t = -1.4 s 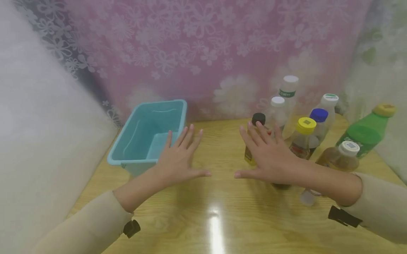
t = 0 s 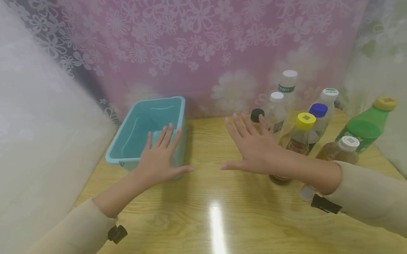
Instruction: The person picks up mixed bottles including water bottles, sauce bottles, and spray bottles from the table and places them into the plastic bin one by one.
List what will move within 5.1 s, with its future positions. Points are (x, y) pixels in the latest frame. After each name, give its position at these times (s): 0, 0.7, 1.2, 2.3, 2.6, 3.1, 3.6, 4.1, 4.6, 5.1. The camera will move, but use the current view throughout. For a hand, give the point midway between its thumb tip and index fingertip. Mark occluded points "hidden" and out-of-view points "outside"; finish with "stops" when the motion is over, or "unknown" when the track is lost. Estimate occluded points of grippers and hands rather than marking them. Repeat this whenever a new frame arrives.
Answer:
right hand: (227, 142) (212, 140) (205, 141) (188, 145) (185, 146) (180, 149) (178, 153) (173, 159) stops

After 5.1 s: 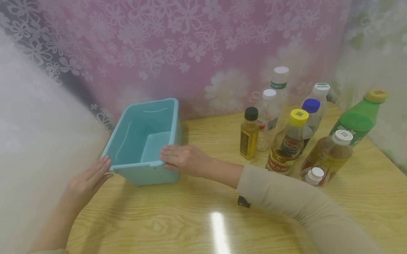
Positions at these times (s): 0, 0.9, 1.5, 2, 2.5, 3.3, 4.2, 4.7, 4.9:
teal plastic bin: (144, 140) (144, 141) (149, 141) (154, 141) (160, 140) (167, 139) (177, 141) (181, 142) (181, 142)
left hand: (115, 170) (116, 168) (121, 169) (126, 168) (134, 168) (141, 167) (151, 168) (155, 170) (156, 170)
right hand: (166, 162) (167, 162) (172, 162) (176, 163) (184, 162) (191, 162) (203, 165) (208, 165) (209, 166)

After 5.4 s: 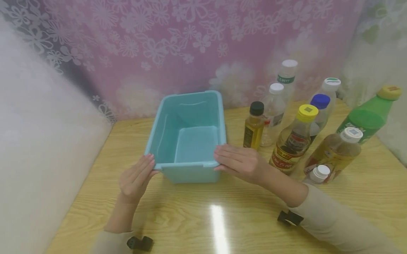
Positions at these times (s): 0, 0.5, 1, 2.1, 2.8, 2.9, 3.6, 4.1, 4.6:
teal plastic bin: (189, 136) (193, 137) (197, 139) (206, 143) (210, 145) stops
left hand: (163, 165) (166, 167) (172, 170) (181, 178) (185, 182) stops
right hand: (218, 162) (223, 165) (228, 168) (242, 176) (248, 181) (248, 181) (247, 182) (245, 179) (255, 176)

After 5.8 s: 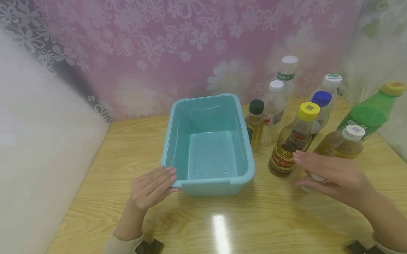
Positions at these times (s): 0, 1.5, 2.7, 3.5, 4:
right hand: (300, 174) (326, 173) (322, 175) (324, 168) (321, 170)

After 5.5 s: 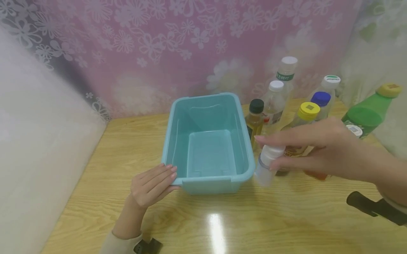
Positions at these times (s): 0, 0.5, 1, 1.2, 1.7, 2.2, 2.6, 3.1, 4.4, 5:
small clear bottle with white cap: hidden hidden hidden (214, 123) (196, 114) (187, 107) (183, 96) (183, 99) (182, 105) (186, 118)

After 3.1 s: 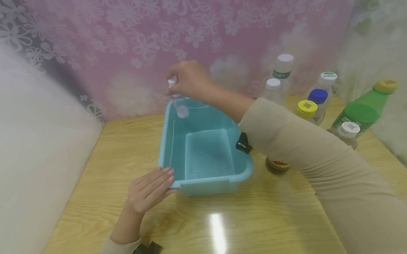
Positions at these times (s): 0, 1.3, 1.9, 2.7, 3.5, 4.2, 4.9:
small clear bottle with white cap: (178, 99) (178, 106) (182, 119) (187, 130) stops
right hand: (171, 86) (176, 96) (181, 111) (183, 121) (185, 121) (179, 104) (179, 91)

